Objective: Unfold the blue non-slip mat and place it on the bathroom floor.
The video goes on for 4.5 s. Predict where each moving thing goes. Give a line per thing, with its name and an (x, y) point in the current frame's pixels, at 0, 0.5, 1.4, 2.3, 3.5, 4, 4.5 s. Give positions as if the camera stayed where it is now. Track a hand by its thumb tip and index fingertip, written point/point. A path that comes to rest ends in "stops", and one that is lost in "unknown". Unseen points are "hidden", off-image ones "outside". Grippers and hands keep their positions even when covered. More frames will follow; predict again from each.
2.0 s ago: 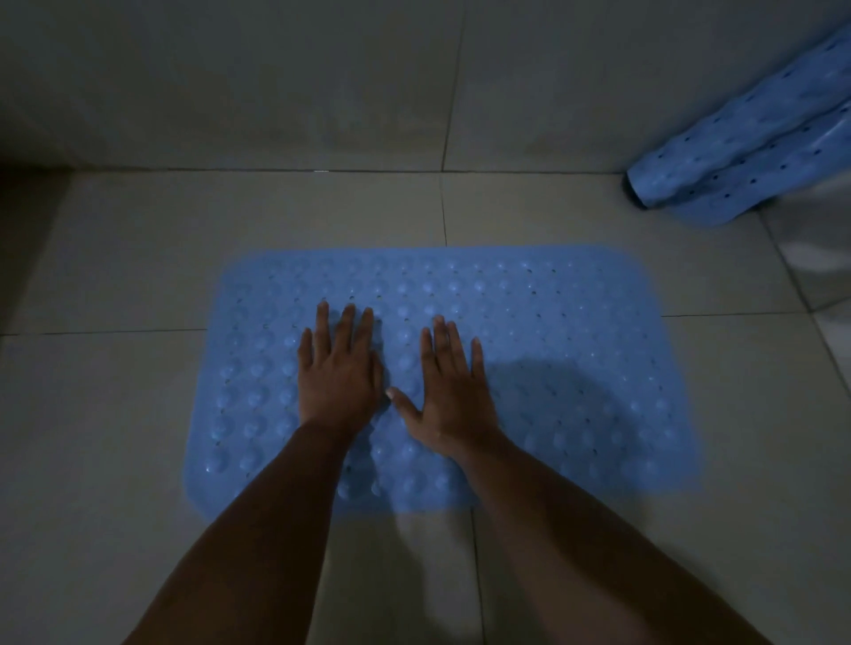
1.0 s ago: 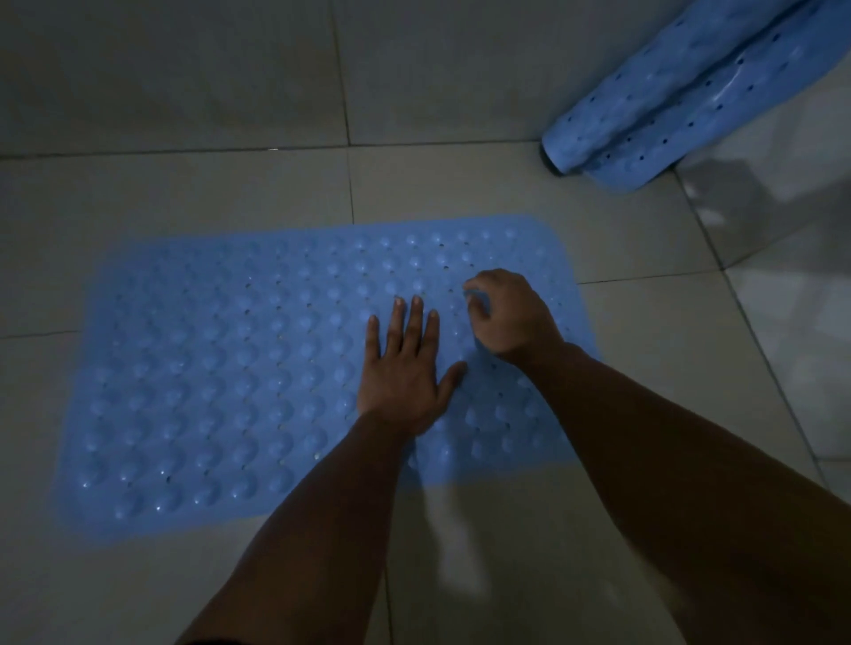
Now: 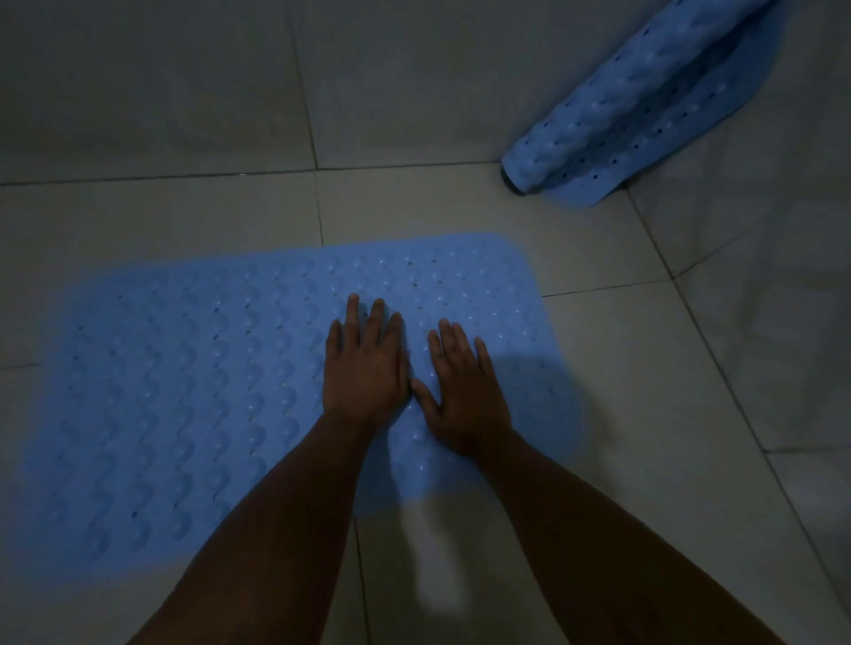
left hand: (402, 350)/(389, 316) (439, 328)/(426, 289) (520, 330)/(497, 311) (460, 346)/(446, 314) (441, 384)/(432, 345) (478, 406)/(450, 360) (393, 373)/(394, 346)
right hand: (419, 381)/(436, 336) (469, 296)/(469, 286) (532, 327)/(526, 317) (499, 373)/(510, 330) (476, 334)/(498, 356) (483, 319)/(486, 321) (429, 349)/(438, 354)

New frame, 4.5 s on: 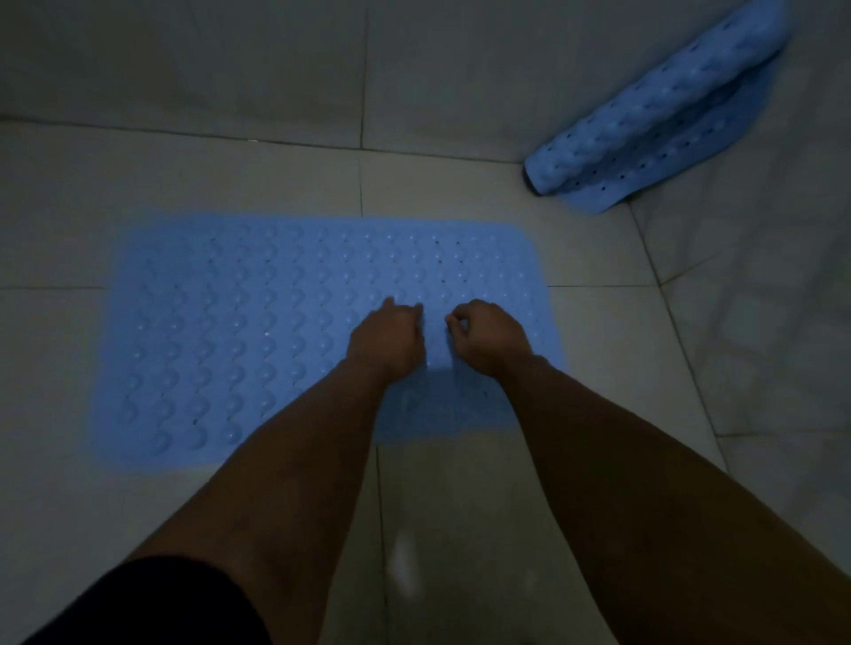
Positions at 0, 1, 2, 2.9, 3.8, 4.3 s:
left hand: (416, 333)/(416, 312) (329, 359)/(324, 323) (355, 360)/(348, 337) (232, 373)/(225, 346) (311, 394)/(273, 337) (196, 353)/(196, 325)
right hand: (449, 316)/(453, 323) (375, 340)/(389, 339) (392, 310)/(398, 316) (259, 397)/(294, 342) (317, 315)/(321, 317) (245, 324)/(252, 326)

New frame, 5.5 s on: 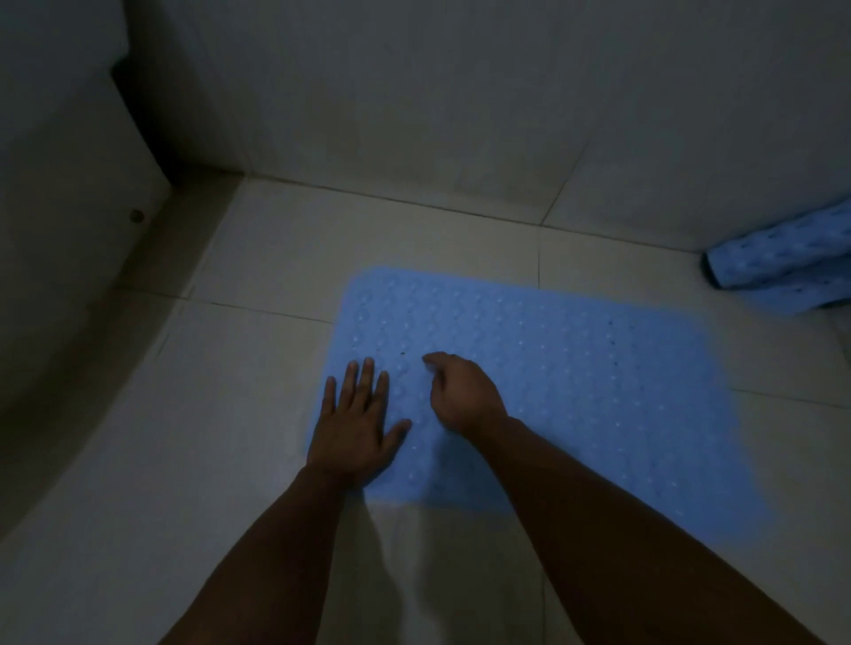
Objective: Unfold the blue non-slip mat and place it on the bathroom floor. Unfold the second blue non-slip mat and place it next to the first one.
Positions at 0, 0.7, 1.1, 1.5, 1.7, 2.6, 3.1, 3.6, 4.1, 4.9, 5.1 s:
blue non-slip bath mat: (791, 259) (791, 259) (791, 259) (791, 259) (778, 243) (745, 237) (585, 207) (519, 211) (495, 247) outside outside
left hand: (403, 417)/(379, 371) (412, 427)/(379, 376) (512, 350)/(504, 305) (778, 282)/(781, 234) outside outside (832, 68)/outside outside unknown
right hand: (436, 375)/(427, 360) (466, 407)/(452, 391) (603, 334)/(593, 316) outside/(845, 282) outside outside outside (830, 196)/(845, 126) outside (561, 610)/(627, 561) (567, 612)/(639, 575)

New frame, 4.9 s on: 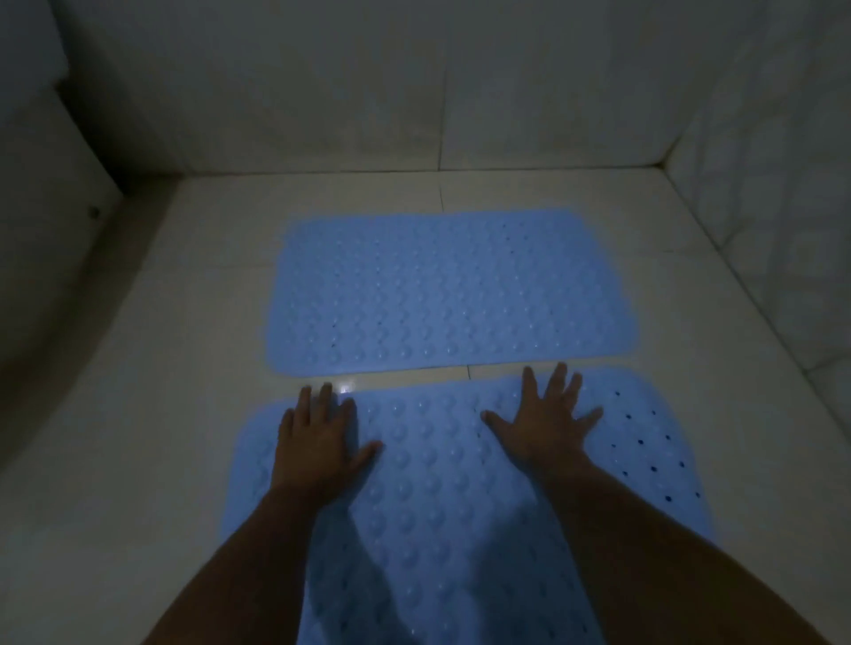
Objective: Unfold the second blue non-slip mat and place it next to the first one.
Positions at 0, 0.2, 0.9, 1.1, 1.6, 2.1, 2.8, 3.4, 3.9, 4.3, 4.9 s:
blue non-slip bath mat: (459, 525) (459, 506) (447, 496) (444, 498) (474, 498) (469, 491) (467, 486) (467, 486) (464, 482) (467, 494) (482, 486)
left hand: (380, 441)/(347, 398) (385, 450)/(344, 394) (383, 437)/(346, 387) (384, 437)/(347, 388) (395, 439)/(355, 390) (385, 434)/(348, 381) (348, 413)/(316, 370) (312, 399)/(309, 373) (298, 410)/(293, 388) (291, 398)/(284, 376) (309, 398)/(299, 374)
right hand: (481, 408)/(531, 370) (485, 407)/(543, 380) (564, 383)/(599, 368) (635, 415)/(693, 411) (602, 403)/(622, 381) (459, 406)/(475, 371) (431, 365)/(440, 343) (362, 375)/(364, 359) (323, 416)/(352, 379) (330, 423)/(349, 387) (343, 421)/(352, 384)

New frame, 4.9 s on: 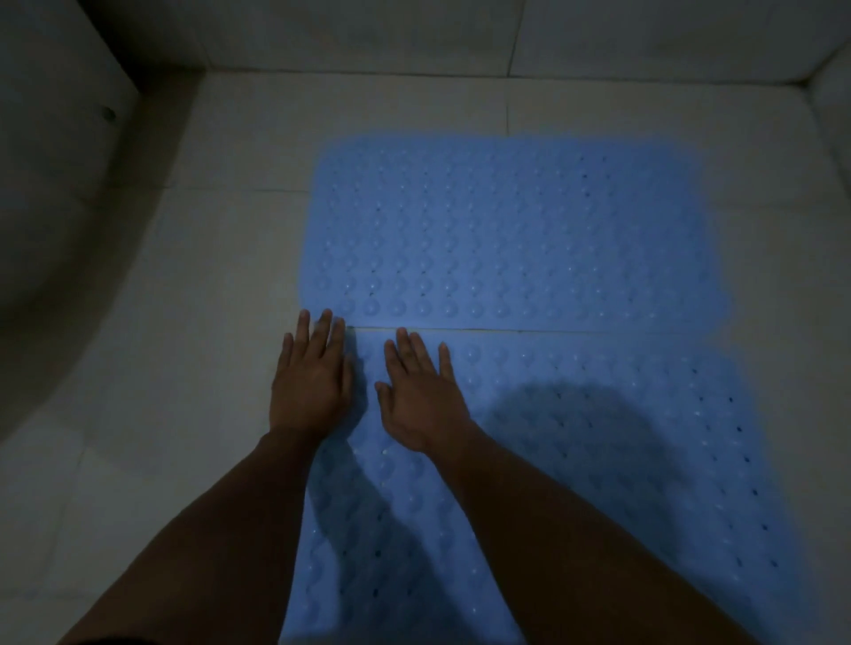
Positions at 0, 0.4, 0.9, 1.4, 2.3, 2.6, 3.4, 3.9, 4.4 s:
blue non-slip bath mat: (529, 472) (512, 457) stops
left hand: (346, 356)/(336, 325) (357, 364)/(348, 334) (359, 358)/(345, 326) (336, 347)/(326, 319) (508, 392)/(477, 343) (506, 386)/(478, 340) (468, 358)/(459, 329) (465, 346)/(454, 319) (619, 401)/(586, 348)
right hand: (382, 382)/(392, 340) (385, 387)/(394, 342) (384, 381)/(394, 335) (382, 374)/(389, 336) (537, 315)/(525, 303) (536, 339)/(526, 324) (491, 385)/(507, 342) (495, 362)/(501, 335) (653, 325)/(640, 316)

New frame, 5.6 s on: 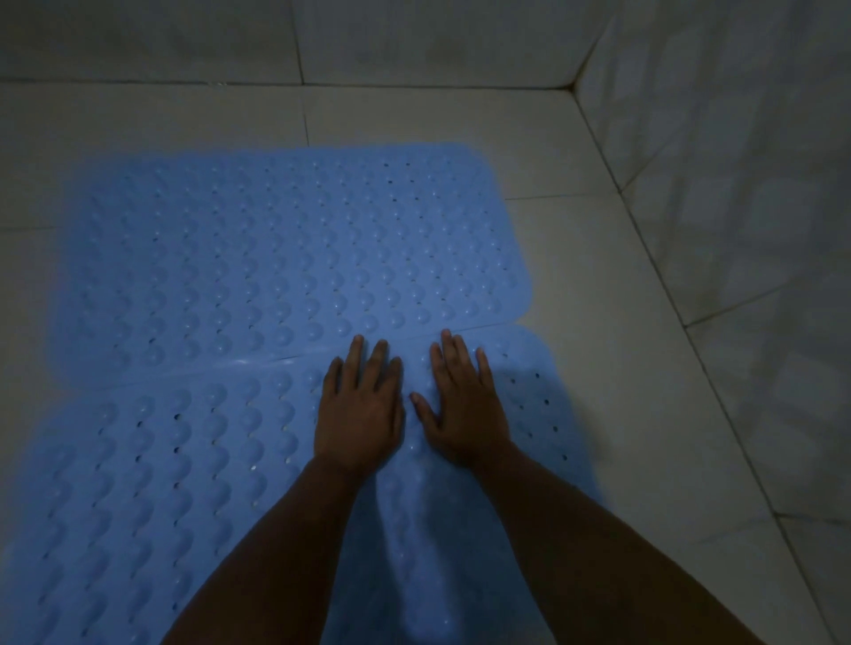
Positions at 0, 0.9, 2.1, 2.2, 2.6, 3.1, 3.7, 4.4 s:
left hand: (395, 401)/(389, 367) (480, 372)/(465, 344) (462, 400)/(455, 366) (449, 404)/(441, 368) (435, 396)/(428, 360) (421, 397)/(409, 355) (401, 414)/(395, 376) (497, 469)/(452, 398)
right hand: (417, 395)/(437, 350) (493, 312)/(491, 295) (479, 407)/(501, 356) (479, 403)/(502, 353) (483, 402)/(499, 358) (463, 421)/(478, 380) (451, 419)/(471, 377) (478, 364)/(479, 364)

